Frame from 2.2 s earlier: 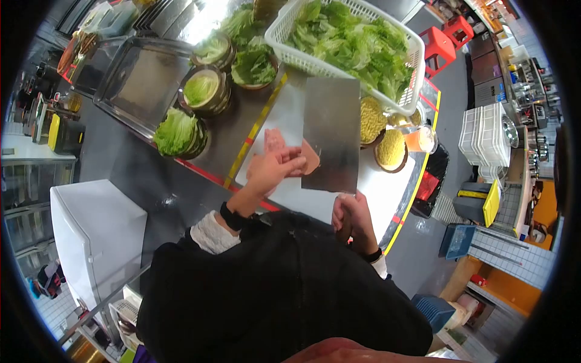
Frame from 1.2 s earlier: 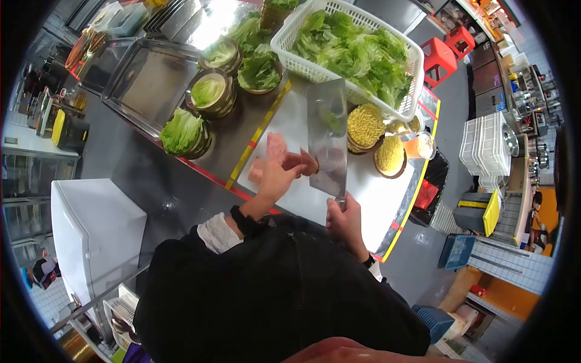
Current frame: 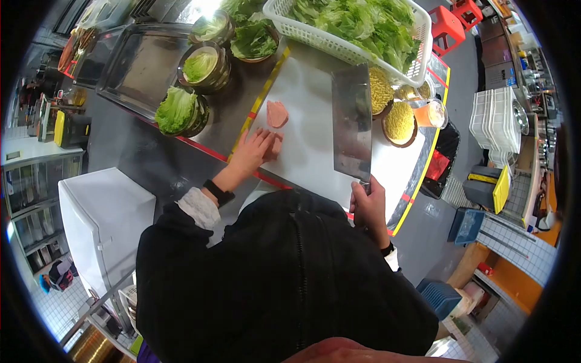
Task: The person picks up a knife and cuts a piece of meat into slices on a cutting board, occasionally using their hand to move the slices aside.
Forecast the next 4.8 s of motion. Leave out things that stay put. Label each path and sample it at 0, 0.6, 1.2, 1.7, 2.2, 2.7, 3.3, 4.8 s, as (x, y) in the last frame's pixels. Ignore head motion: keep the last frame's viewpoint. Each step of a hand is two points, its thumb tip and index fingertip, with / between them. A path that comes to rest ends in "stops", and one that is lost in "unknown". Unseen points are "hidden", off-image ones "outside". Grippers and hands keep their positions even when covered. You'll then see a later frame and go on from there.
steel cleaver: (352, 129) (345, 132) (337, 138) (332, 133) (333, 131) (333, 128) (341, 128) (334, 131)
pink luncheon meat block: (271, 145) (319, 139) (324, 135) (324, 134) (323, 134) (322, 135) (317, 139) (317, 139)
left hand: (265, 158)/(272, 135) (318, 152)/(319, 133) (322, 147)/(329, 141) (326, 149)/(334, 143) (325, 148)/(333, 143) (326, 143)/(329, 135) (326, 137)/(324, 126) (261, 143)/(256, 138)
right hand: (354, 183)/(352, 177) (352, 183)/(356, 175) (344, 177)/(347, 170) (348, 181)/(349, 176) (351, 179)/(351, 175) (351, 170)/(348, 168) (358, 169)/(348, 175) (347, 179)/(347, 172)

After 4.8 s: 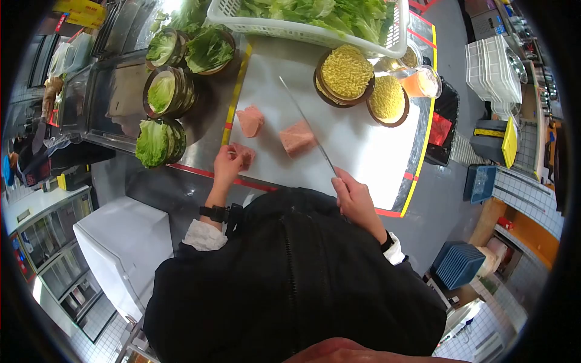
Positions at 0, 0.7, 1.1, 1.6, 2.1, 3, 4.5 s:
pink luncheon meat slice: hidden hidden hidden hidden hidden (286, 159) (244, 152)
left hand: (243, 154)/(238, 148) (294, 151)/(295, 143) (306, 145)/(312, 135) (303, 145)/(312, 136) (300, 144)/(305, 134) (284, 135)/(300, 132) (305, 146)/(310, 138)
right hand: (334, 181)/(334, 171) (332, 180)/(334, 171) (332, 180)/(334, 170) (331, 173)/(331, 166) (328, 165)/(328, 160) (364, 165)/(362, 209) (327, 184)/(332, 174)

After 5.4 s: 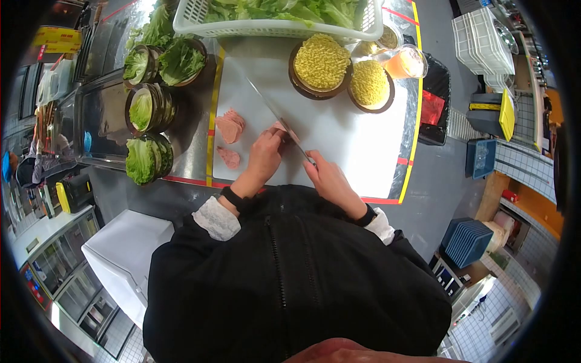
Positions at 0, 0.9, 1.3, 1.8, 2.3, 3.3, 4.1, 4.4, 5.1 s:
steel cleaver: (282, 123) (298, 123) (298, 119) (295, 120) (281, 134) (280, 124) (295, 116) (289, 129) (297, 119)
pink luncheon meat block: (280, 132) (274, 140) (271, 144) (271, 144) (278, 139) (280, 134) hidden hidden (273, 144)
pink luncheon meat slice: hidden (267, 164) (242, 169) (234, 163) (228, 157) (228, 157) (228, 157) (228, 157) hidden
pink luncheon meat slice: hidden hidden hidden hidden hidden hidden hidden (263, 168) (230, 158)
left hand: (282, 143)/(287, 132) (262, 152)/(275, 133) (241, 169)/(244, 162) (232, 162)/(226, 155) (287, 146)/(288, 136) (283, 145)/(289, 135) (266, 142)/(276, 132) (255, 158)/(273, 145) (225, 162)/(219, 162)
right hand: (306, 164)/(309, 157) (346, 163)/(350, 205) (348, 164)/(347, 208) (327, 174)/(322, 178) (312, 186)/(315, 172) (308, 172)/(310, 160) (346, 167)/(338, 189) (341, 167)/(346, 208) (329, 176)/(322, 178)

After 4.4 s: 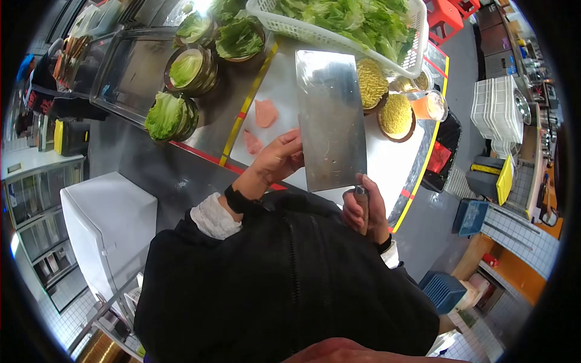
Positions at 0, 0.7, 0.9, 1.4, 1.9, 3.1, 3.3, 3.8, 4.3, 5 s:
steel cleaver: (331, 125) (337, 122) (332, 128) (314, 133) (315, 131) (344, 118) (336, 124) (348, 122) (329, 131) (320, 130)
pink luncheon meat slice: (299, 152) (254, 144) (252, 141) (252, 141) (252, 141) (252, 141) (252, 141) hidden hidden hidden
pink luncheon meat slice: hidden hidden hidden hidden hidden hidden (303, 150) (256, 148) (254, 142) (254, 142)
left hand: (298, 139)/(314, 134) (248, 145)/(242, 144) (279, 156)/(275, 149) (312, 144)/(314, 138) (310, 147)/(316, 138) (310, 125)/(322, 124) (302, 134)/(316, 133) (253, 150)/(253, 145) (289, 157)/(287, 149) (307, 147)/(315, 135)
right hand: (367, 171)/(363, 208) (352, 178)/(344, 180) (341, 183)/(340, 175) (327, 188)/(334, 175) (327, 186)/(333, 173) (367, 172)/(359, 196) (365, 176)/(363, 209) (364, 176)/(360, 191) (339, 186)/(340, 177) unknown

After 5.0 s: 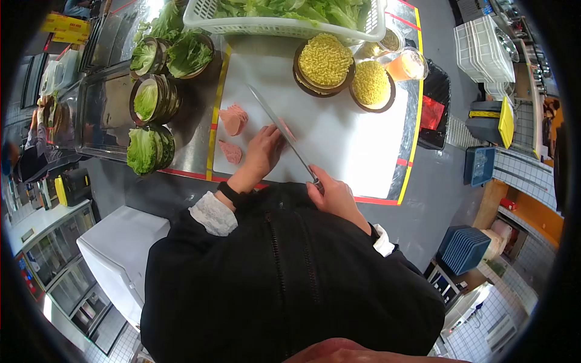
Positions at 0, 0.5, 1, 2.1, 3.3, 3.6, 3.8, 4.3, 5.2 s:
steel cleaver: (288, 124) (282, 125) (285, 119) (305, 112) (278, 128) (280, 127) (278, 123) (293, 104) (287, 118)
left hand: (282, 143)/(286, 130) (283, 142)/(284, 132) (279, 142)/(282, 132) (233, 157)/(237, 154) (281, 145)/(285, 129) (281, 144)/(282, 133) (276, 143)/(280, 133) (273, 134)/(271, 129) (249, 138)/(265, 132)

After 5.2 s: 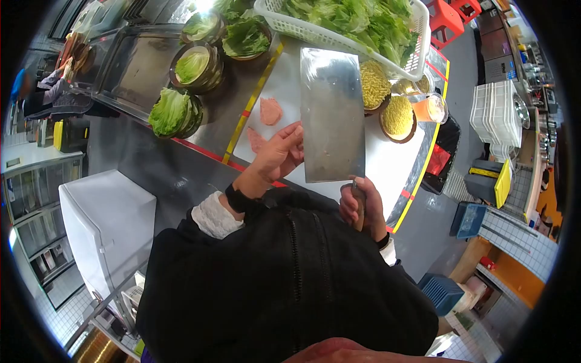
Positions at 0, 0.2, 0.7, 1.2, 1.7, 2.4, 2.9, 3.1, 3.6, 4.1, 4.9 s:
steel cleaver: (333, 121) (334, 120) (346, 121) (322, 131) (314, 132) (314, 125) (337, 117) (345, 117) (343, 124) (346, 124) (312, 138)
pink luncheon meat slice: (299, 145) (300, 148) (258, 144) (256, 141) (256, 141) (256, 141) (256, 141) (256, 141) hidden hidden hidden
pink luncheon meat slice: hidden hidden hidden hidden hidden hidden hidden hidden (295, 158) (256, 143) (259, 141)
left hand: (297, 127)/(311, 127) (300, 129)/(311, 128) (255, 141)/(250, 135) (301, 153)/(304, 146) (308, 147)/(316, 138) (304, 144)/(312, 137) (308, 135)/(305, 127) (311, 125)/(321, 123) (292, 152)/(295, 149) (252, 145)/(243, 139) (308, 148)/(313, 141)
right hand: (358, 176)/(343, 178) (363, 177)/(346, 176) (361, 178)/(356, 182) (333, 186)/(337, 174) (325, 190)/(331, 177) (326, 174)/(329, 163) (346, 176)/(343, 177) (363, 179)/(355, 180) (369, 183)/(353, 180) (358, 182)/(354, 185) (324, 194)/(331, 176)

